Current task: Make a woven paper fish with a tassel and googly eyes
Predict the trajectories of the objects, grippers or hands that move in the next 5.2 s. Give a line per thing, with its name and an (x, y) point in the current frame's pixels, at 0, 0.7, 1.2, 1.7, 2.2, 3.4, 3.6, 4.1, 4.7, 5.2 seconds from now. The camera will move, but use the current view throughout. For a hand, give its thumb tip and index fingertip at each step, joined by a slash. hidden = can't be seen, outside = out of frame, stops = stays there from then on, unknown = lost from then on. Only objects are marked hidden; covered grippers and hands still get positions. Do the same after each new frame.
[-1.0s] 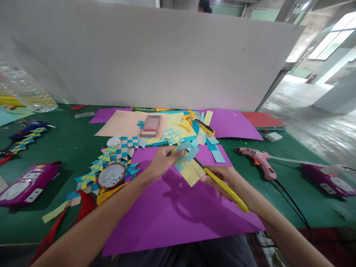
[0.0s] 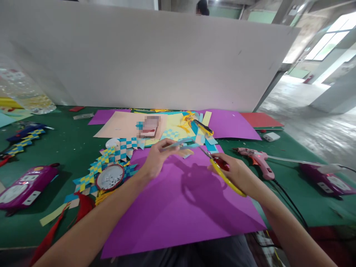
blue and yellow woven paper piece: (181, 148) (158, 132) (151, 130) (151, 132) (158, 135) (168, 139) (169, 142) (177, 142) (174, 137) (181, 145)
scissors with red and yellow handles: (218, 165) (210, 183) stops
small blue paper offcut: hidden (187, 155) (183, 150) (182, 163) (182, 163) hidden hidden hidden hidden hidden
left hand: (179, 146)/(178, 146) (155, 129)/(157, 123) (148, 126)/(146, 122) (148, 127)/(146, 123) (156, 131)/(155, 125) (166, 136)/(162, 131) (170, 139)/(166, 135) (173, 141)/(169, 137) (169, 138)/(166, 134) (179, 150)/(180, 151)
right hand: (211, 165)/(210, 160) (201, 166)/(194, 161) (188, 153)/(184, 154) (160, 221)/(150, 223) unknown

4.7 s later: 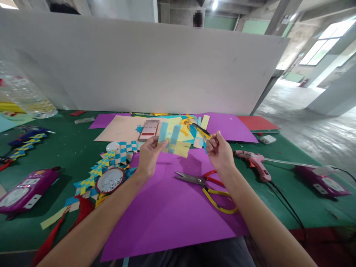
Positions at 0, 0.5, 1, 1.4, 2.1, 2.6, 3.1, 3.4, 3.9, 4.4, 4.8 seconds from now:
blue and yellow woven paper piece: (174, 140) (180, 148) (180, 151) (180, 151) (181, 154) (182, 161) (181, 159) (182, 159) (184, 159) (185, 160) (185, 163)
scissors with red and yellow handles: (207, 184) (207, 184) (207, 184) (207, 184) (207, 184) (220, 172) (219, 178) (219, 178) (219, 184) (220, 184) (216, 185)
left hand: (168, 141)/(165, 138) (177, 153)/(178, 154) (179, 149)/(176, 153) (178, 149)/(172, 156) (181, 153)/(179, 151) (183, 158)/(179, 156) (181, 154)/(178, 153) (181, 155)/(178, 154) (182, 156)/(178, 153) (182, 156)/(178, 151) (185, 159)/(177, 150)
right hand: (219, 127)/(214, 137) (186, 145)/(187, 152) (183, 150)/(190, 157) (183, 151)/(189, 157) (215, 193)/(211, 181) (222, 178)/(222, 167) (220, 184)/(219, 176) (217, 184)/(215, 175) (211, 187)/(213, 183) (215, 182)/(220, 194) (210, 185)/(215, 191)

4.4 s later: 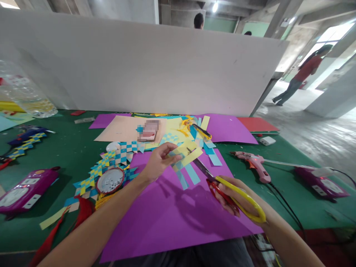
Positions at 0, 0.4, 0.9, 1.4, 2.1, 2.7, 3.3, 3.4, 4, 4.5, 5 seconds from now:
blue and yellow woven paper piece: (185, 161) (186, 163) (185, 164) (186, 167) (186, 168) (185, 167) (181, 169) (181, 169) (181, 181) (183, 181) (180, 185)
scissors with red and yellow handles: (220, 185) (216, 186) (215, 187) (214, 187) (213, 189) (212, 186) (213, 177) (213, 177) (211, 181) stops
left hand: (182, 157)/(178, 152) (185, 159)/(177, 151) (185, 160)/(177, 149) (186, 162)/(179, 152) (186, 162)/(180, 153) (186, 163)/(181, 152) (182, 162)/(184, 147) (183, 164)/(185, 149) (188, 177)/(194, 159) (188, 174)/(192, 158) (190, 181)/(194, 160)
right hand: (215, 183)/(220, 195) (210, 186)/(215, 192) (209, 187)/(213, 192) (208, 191)/(215, 193) (207, 189)/(213, 193) (207, 195)/(211, 188) (216, 181)/(217, 176) (216, 182)/(216, 176) (197, 166)/(202, 177) (201, 162)/(203, 172) (202, 160)/(202, 168)

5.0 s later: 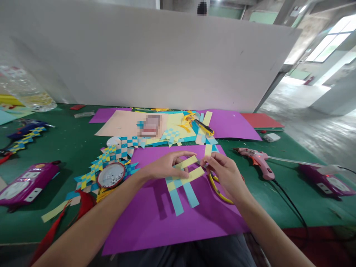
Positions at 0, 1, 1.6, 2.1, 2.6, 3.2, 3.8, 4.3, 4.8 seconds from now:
blue and yellow woven paper piece: (182, 180) (155, 139) (162, 144) (173, 151) (175, 150) (181, 164) (175, 157) (181, 150) (176, 144)
short yellow paper strip: (208, 151) (195, 154) (121, 226) (142, 236) stops
left hand: (192, 177)/(196, 155) (156, 128)/(156, 123) (166, 134)/(166, 127) (176, 143)/(172, 132) (179, 146)/(174, 136) (187, 157)/(183, 161) (181, 146)/(178, 149) (184, 151)/(182, 152) (180, 144)/(180, 142)
right hand: (205, 155)/(205, 164) (196, 157)/(201, 167) (126, 264)/(121, 246) (187, 182)/(180, 176) (192, 154)/(195, 164) (186, 152)/(185, 154) (188, 153)/(188, 155) (195, 146)/(197, 153) (194, 148)/(193, 151)

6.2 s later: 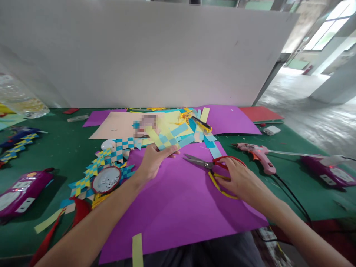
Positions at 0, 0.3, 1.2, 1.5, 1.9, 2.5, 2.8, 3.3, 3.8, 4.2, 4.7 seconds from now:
scissors with red and yellow handles: (214, 169) (220, 163) (215, 159) stops
right hand: (217, 174)/(217, 164) (222, 168)/(219, 161) (213, 174)/(211, 163) (213, 175)/(211, 164) (210, 173)/(208, 162) (212, 172)/(209, 162) (211, 173)/(209, 162) (212, 172)/(209, 161) (211, 172)/(209, 164) stops

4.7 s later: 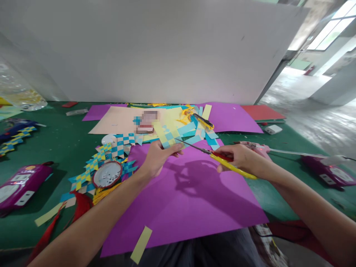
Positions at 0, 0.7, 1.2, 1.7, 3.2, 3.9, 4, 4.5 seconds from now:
blue and yellow woven paper piece: (170, 133) (170, 133) (180, 143) (179, 144) (185, 144) (182, 144) (181, 145) (177, 139)
scissors with red and yellow handles: (217, 156) (221, 156) (214, 141) (223, 136) (221, 127) (215, 135) (213, 137) (224, 136)
pointed blue paper offcuts: hidden hidden (197, 155) (204, 154) (195, 166) stops
left hand: (183, 145)/(182, 146) (181, 143)/(179, 144) (190, 156)/(188, 156) (190, 157)/(188, 159) (186, 152)/(186, 144) (186, 148)/(184, 143) (187, 149)/(185, 144) (186, 149)/(183, 148)
right hand: (213, 167)/(211, 161) (220, 171)/(218, 162) (200, 150)/(204, 149) (206, 151)/(212, 149) (207, 131)/(209, 132) (199, 143)/(204, 143) (197, 146)/(204, 144) (217, 155)/(216, 142)

